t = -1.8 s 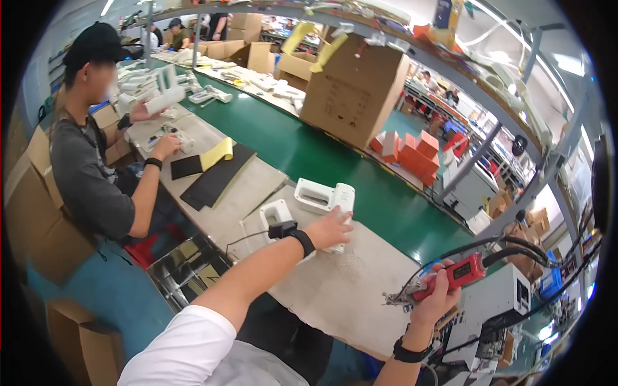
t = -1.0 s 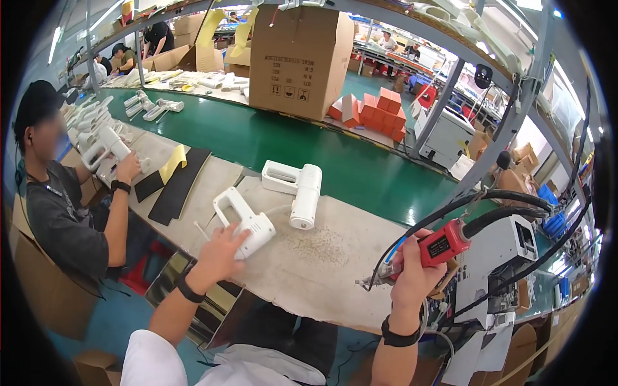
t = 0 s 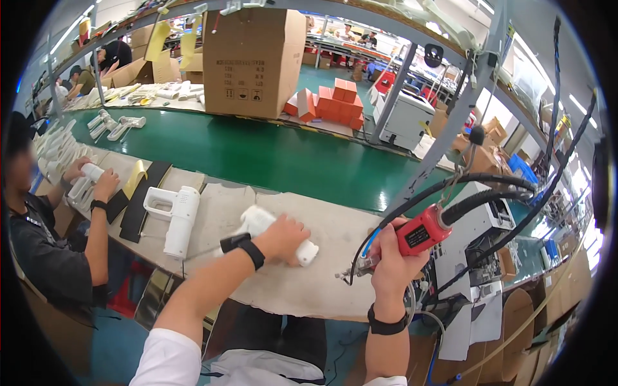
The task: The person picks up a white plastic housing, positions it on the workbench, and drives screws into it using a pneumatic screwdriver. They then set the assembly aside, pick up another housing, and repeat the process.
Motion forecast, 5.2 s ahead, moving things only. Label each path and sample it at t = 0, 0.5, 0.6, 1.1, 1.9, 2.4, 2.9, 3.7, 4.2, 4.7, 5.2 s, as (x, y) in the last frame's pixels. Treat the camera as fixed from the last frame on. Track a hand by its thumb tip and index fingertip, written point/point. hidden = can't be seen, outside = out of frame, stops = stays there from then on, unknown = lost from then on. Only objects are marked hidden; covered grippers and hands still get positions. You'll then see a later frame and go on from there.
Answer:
red pneumatic screwdriver: (413, 237) (378, 204) (376, 203) (391, 205) (416, 208) (377, 215) (367, 216) (346, 181) (321, 191) (343, 203) (400, 197)
white plastic gun-shaped housing: (273, 234) (273, 250) (272, 250) (272, 253) (275, 252) (273, 253) (274, 253) (282, 257) (285, 258) (293, 249) (295, 256)
left hand: (295, 259)/(300, 238) (312, 272)/(303, 252) (312, 272)/(303, 252) (313, 266)/(304, 246) (309, 265)/(302, 246) (308, 269)/(303, 249) (311, 273)/(307, 242) (289, 277)/(277, 249) (293, 279)/(280, 246) (299, 268)/(290, 240) (297, 274)/(278, 235)
right hand: (387, 223)/(394, 220) (351, 193)/(353, 196) (349, 194)/(351, 196) (362, 191)/(362, 194) (382, 192)/(380, 196) (347, 205)/(350, 207) (342, 208)/(344, 208) (316, 173)/(318, 177) (301, 185)/(302, 186) (322, 197)/(323, 197) (371, 186)/(370, 184)

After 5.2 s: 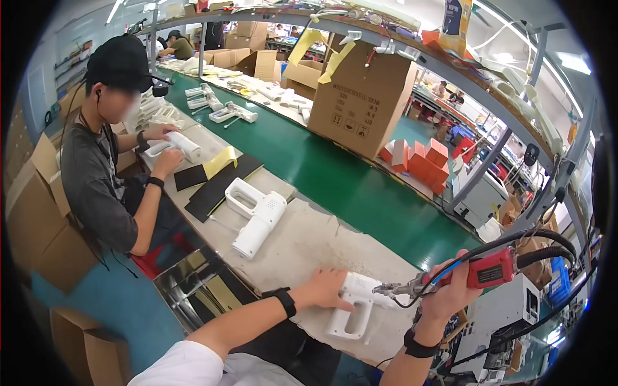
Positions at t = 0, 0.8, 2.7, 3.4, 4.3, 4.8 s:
red pneumatic screwdriver: (478, 273) (462, 270) (458, 263) (459, 268) (460, 275) (449, 270)
white plastic gun-shaped housing: (362, 295) (373, 308) (375, 299) stops
left hand: (350, 310)/(347, 270) (361, 317)/(358, 278) (366, 312)/(360, 270) (366, 315)/(361, 271) (368, 318)/(363, 275) (363, 315)/(357, 272)
right hand: (461, 258)/(459, 255) (445, 256)/(455, 245) (442, 249)/(438, 248) (448, 255)/(444, 253) (448, 260)/(446, 261) (431, 252)/(430, 252)

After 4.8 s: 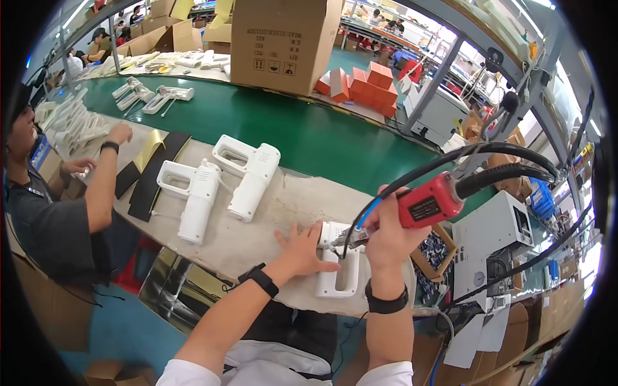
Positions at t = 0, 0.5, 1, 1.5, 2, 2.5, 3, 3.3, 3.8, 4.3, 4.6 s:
red pneumatic screwdriver: (419, 207) (369, 198) (407, 203) (478, 212) (487, 224) (495, 229) (493, 232) (494, 233) (486, 238) (450, 227) (452, 234)
white plastic gun-shaped housing: (345, 245) (344, 245) (343, 245) (343, 239) (333, 228) (322, 230) (309, 223) (307, 224) (305, 238) (312, 243) (312, 243)
left hand: (337, 268)/(316, 221) (336, 272)/(316, 223) (335, 269)/(313, 220) (329, 259)/(310, 219) (315, 245)/(301, 204) (305, 236)/(293, 202) (288, 227)/(284, 205) (286, 228)/(283, 206) (281, 260)/(272, 220) (342, 275)/(346, 251) (340, 262)/(344, 257)
right hand: (389, 188)/(388, 189) (344, 191)/(346, 193) (376, 192)/(376, 194) (441, 196)/(440, 199) (463, 209)/(462, 213) (473, 215)/(471, 219) (474, 220)/(469, 225) (473, 222)/(468, 226) (464, 232)/(463, 226) (475, 247)/(432, 201) (476, 259)/(434, 203)

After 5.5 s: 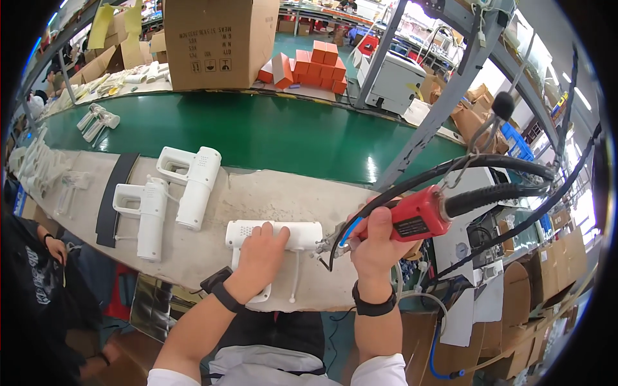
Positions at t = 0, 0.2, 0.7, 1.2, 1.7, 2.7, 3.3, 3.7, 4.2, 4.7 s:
red pneumatic screwdriver: (406, 219) (398, 211) (390, 213) (381, 210) (382, 205) (375, 197) (410, 208) (422, 207) (389, 175) (390, 174)
left hand: (276, 250)/(281, 236) (275, 247)/(281, 237) (275, 248)/(281, 239) (278, 255)/(281, 239) (278, 248)/(280, 242) (300, 253)/(301, 233) (301, 254)/(305, 231) (316, 244)/(308, 242) (290, 225)/(287, 235) (293, 245)/(282, 230)
right hand: (376, 204)/(381, 199) (372, 201)/(375, 195) (366, 205)/(369, 198) (351, 196)/(361, 196) (352, 190)/(357, 194) (344, 188)/(346, 194) (377, 189)/(378, 192) (400, 188)/(388, 191) (367, 159)/(364, 165) (366, 155)/(361, 163)

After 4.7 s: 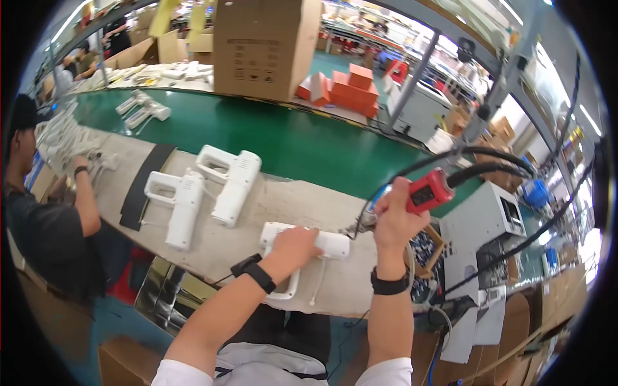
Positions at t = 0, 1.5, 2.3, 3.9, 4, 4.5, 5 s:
red pneumatic screwdriver: (421, 195) (436, 198) (375, 218) (384, 185) (381, 183) (376, 182) (399, 201)
white plastic gun-shaped housing: (296, 246) (292, 246) (305, 250) (305, 250) (307, 244) (312, 242) (310, 250)
left hand: (321, 252)/(312, 238) (321, 252)/(313, 238) (260, 244)/(260, 250) (292, 258)/(288, 270) (301, 265)/(288, 274) (306, 274)/(286, 278) (304, 259)/(297, 250)
right hand: (404, 177)/(398, 184) (417, 179)/(414, 182) (337, 206)/(344, 206) (361, 170)/(361, 176) (356, 169)/(357, 175) (349, 172)/(354, 180) (363, 182)/(364, 187)

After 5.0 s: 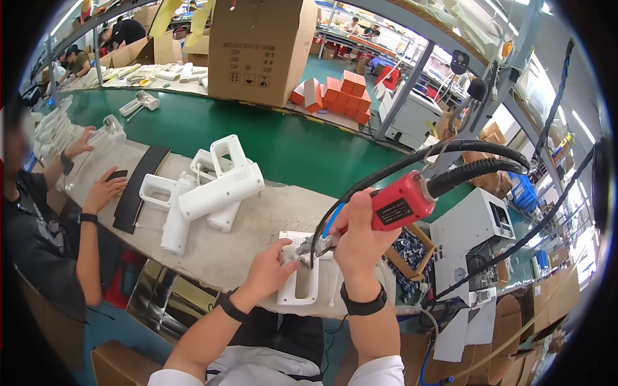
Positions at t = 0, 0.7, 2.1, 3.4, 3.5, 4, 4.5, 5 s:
red pneumatic screwdriver: (392, 207) (338, 178) (336, 210) (343, 228) (343, 228) (379, 233) (341, 227) (381, 232)
white plastic gun-shaped housing: (307, 254) (290, 253) (292, 260) (297, 258) (297, 258) (305, 262) stops
left hand: (298, 262)/(290, 254) (288, 262)/(278, 272) (284, 263)/(279, 273) (294, 278)/(281, 282) (295, 279)/(281, 283) (296, 273)/(284, 256) stops
right hand: (358, 189)/(358, 194) (311, 167)/(312, 175) (302, 201)/(308, 206) (308, 218)/(320, 219) (309, 219)/(321, 220) (345, 218)/(350, 218) (307, 217)/(317, 220) (344, 217)/(353, 217)

